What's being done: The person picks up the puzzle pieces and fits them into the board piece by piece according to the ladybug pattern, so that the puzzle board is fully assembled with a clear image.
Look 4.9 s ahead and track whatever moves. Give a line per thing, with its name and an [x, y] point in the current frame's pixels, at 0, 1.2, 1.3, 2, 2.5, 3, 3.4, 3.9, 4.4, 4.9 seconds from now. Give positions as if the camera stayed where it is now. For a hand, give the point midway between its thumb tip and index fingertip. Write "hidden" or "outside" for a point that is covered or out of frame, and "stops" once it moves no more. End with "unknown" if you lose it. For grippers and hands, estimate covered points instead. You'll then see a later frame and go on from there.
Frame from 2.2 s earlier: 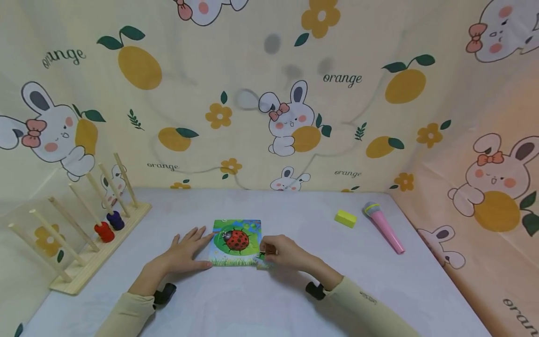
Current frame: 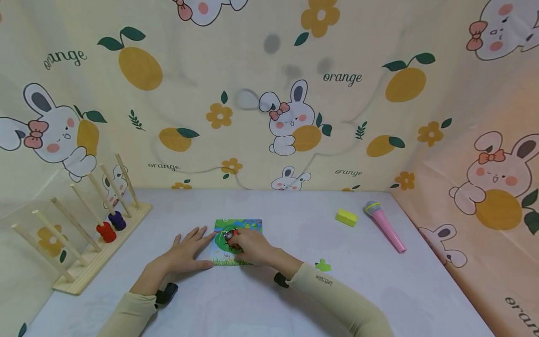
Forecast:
right hand: [237, 254] [237, 255] [237, 255] [238, 256] [238, 257] [238, 269] [235, 270] [240, 274] [255, 267] [311, 264]

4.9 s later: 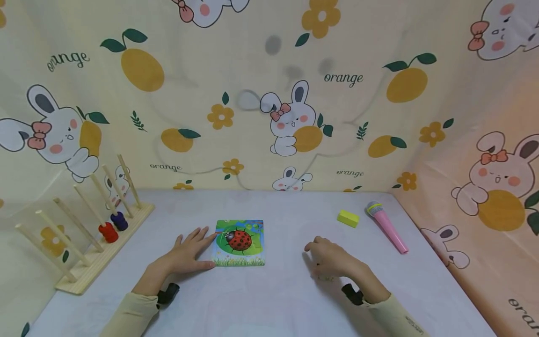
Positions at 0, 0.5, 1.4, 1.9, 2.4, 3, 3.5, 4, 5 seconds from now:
light green corner puzzle piece: [325, 268] [324, 268] [324, 268] [324, 268] [325, 268] [324, 268] [326, 268] [325, 271] [256, 247]
right hand: [313, 264] [325, 267] [326, 268] [328, 270] [329, 269] [328, 268] [329, 271] [332, 272] [261, 244]

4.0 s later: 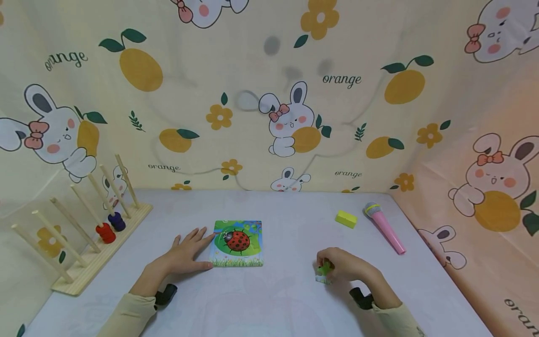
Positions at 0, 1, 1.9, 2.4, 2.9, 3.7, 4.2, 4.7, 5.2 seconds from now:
light green corner puzzle piece: [323, 271] [255, 248] [257, 254] [256, 254] [254, 254] [254, 254] [253, 253] [253, 254] hidden
right hand: [330, 273] [259, 245] [256, 250] [254, 253] stops

